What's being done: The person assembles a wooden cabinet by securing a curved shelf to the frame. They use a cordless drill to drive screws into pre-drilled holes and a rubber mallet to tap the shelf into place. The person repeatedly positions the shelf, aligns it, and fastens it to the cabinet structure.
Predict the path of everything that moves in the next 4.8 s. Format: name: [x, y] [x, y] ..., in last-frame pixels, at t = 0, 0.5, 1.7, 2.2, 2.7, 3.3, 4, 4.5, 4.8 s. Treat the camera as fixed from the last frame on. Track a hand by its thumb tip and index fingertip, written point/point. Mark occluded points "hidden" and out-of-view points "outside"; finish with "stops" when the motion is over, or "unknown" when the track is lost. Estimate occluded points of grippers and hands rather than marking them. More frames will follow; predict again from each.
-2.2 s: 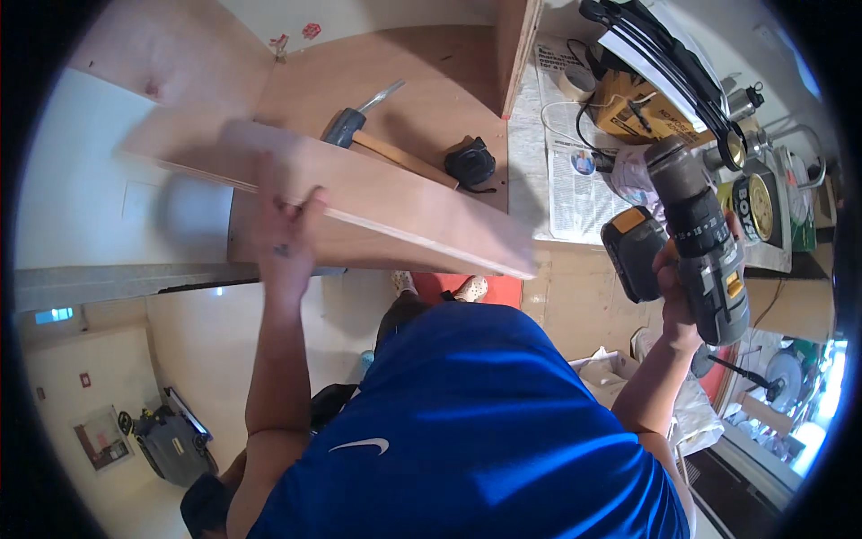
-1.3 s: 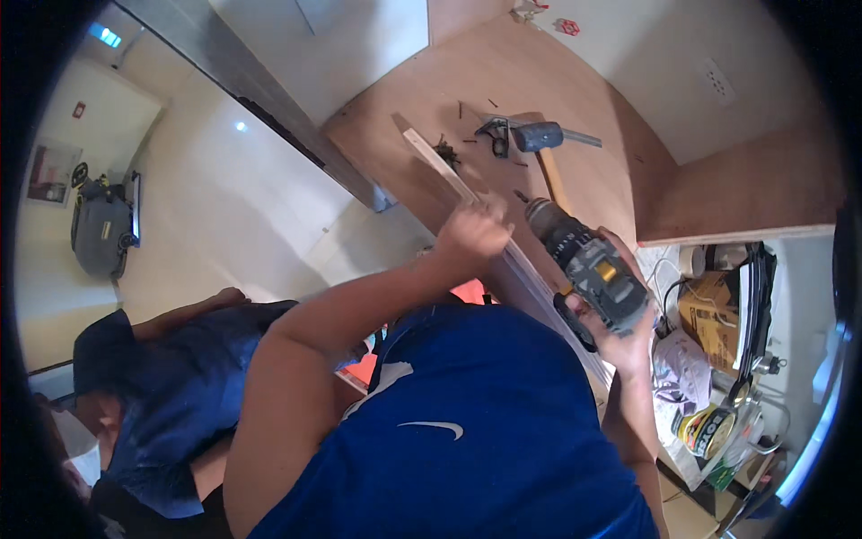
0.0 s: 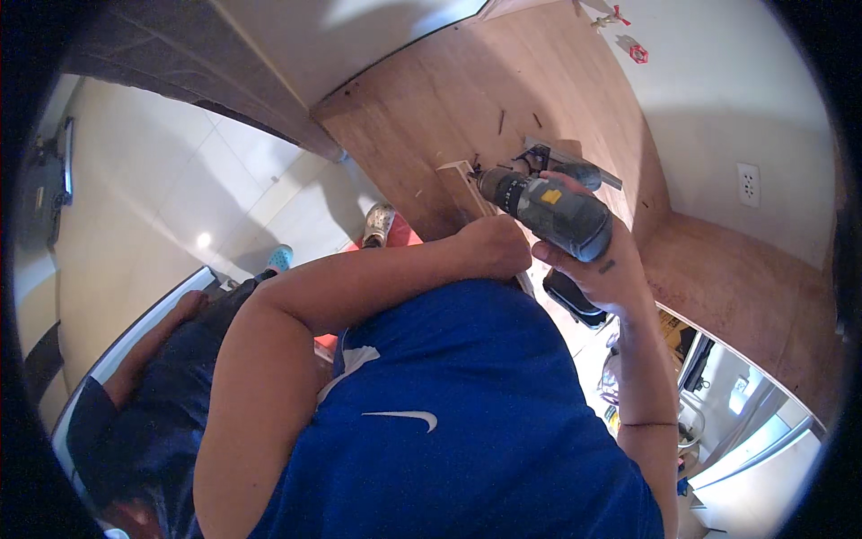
gray and yellow cordless drill: [555, 218] [552, 182] [550, 198] [559, 214] [543, 223] [541, 228] [577, 200] [543, 236] [516, 254]
left hand: [516, 259]/[513, 254] [512, 267]/[508, 259] [523, 270]/[521, 263] [525, 265]/[525, 259] [531, 259]/[540, 255] [532, 266]/[540, 260] [521, 269]/[520, 262] [540, 265]/[549, 261] [537, 258]/[544, 261]
right hand: [531, 252]/[550, 180] [563, 226]/[538, 155] [561, 242]/[540, 161] [548, 251]/[551, 174] [539, 254]/[540, 179] [557, 259]/[516, 181] [577, 236]/[561, 160] [538, 260]/[539, 193] [516, 275]/[519, 207]

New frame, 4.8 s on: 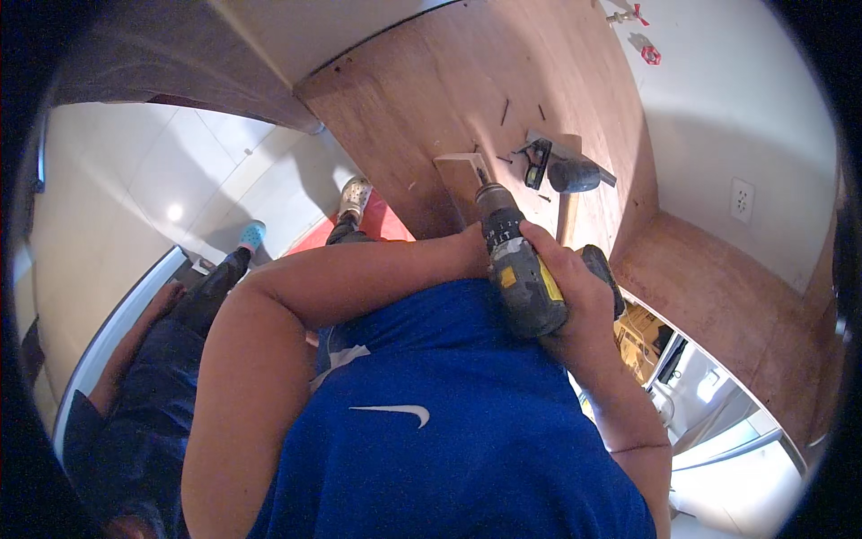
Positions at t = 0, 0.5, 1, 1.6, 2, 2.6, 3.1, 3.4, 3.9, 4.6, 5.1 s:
long plywood board: [465, 199] [460, 198] [456, 197] [456, 195] [453, 194] [452, 194] [449, 188] [459, 161] [500, 290] [510, 323] [592, 298]
gray and yellow cordless drill: [523, 267] [516, 264] [512, 267] [513, 262] [510, 261] [516, 262] [514, 266] [512, 266] [612, 361] [612, 349] [609, 348]
left hand: [530, 256]/[537, 258] [514, 222]/[521, 233] [512, 230]/[524, 247] [522, 244]/[534, 249] [524, 242]/[536, 248] [519, 277]/[537, 274] [514, 275]/[533, 268] [502, 266]/[517, 253] [485, 271]/[490, 239] [502, 314]/[514, 299] [596, 291]/[617, 283]
right hand: [519, 287]/[530, 220] [512, 285]/[525, 222] [505, 284]/[523, 220] [502, 282]/[526, 215] [500, 278]/[524, 215] [507, 281]/[526, 218] [507, 283]/[527, 217] [489, 292]/[521, 219] [589, 368]/[614, 346] [600, 349]/[624, 336] [602, 400]/[626, 382]

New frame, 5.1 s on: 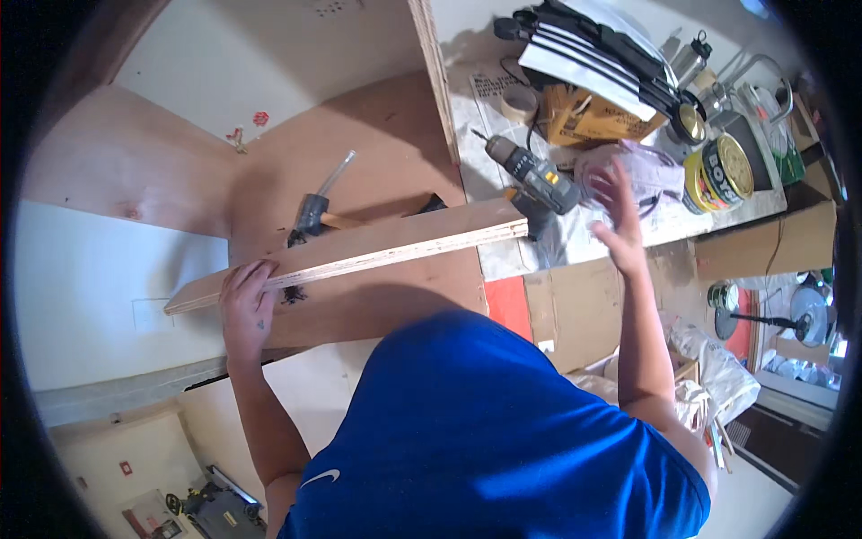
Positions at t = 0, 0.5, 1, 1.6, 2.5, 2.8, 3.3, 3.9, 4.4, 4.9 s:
long plywood board: [343, 252] [152, 235] [92, 102] hidden outside [124, 30] [131, 29] [135, 24] [137, 23] [124, 39]
left hand: [270, 288]/[270, 267] [152, 268]/[152, 251] [98, 224]/[78, 212] unknown
right hand: [586, 229]/[610, 158] [411, 273]/[372, 147] [261, 318]/[236, 217] unknown

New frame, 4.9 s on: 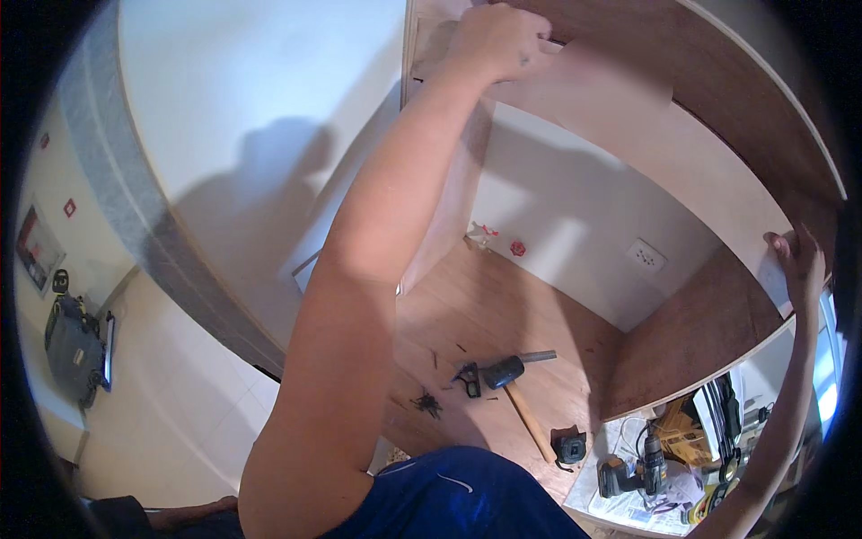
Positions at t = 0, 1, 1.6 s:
long plywood board: [646, 139] [628, 124] [626, 125]
left hand: [597, 81]/[534, 56] [580, 76]/[519, 56] [581, 81]/[520, 60]

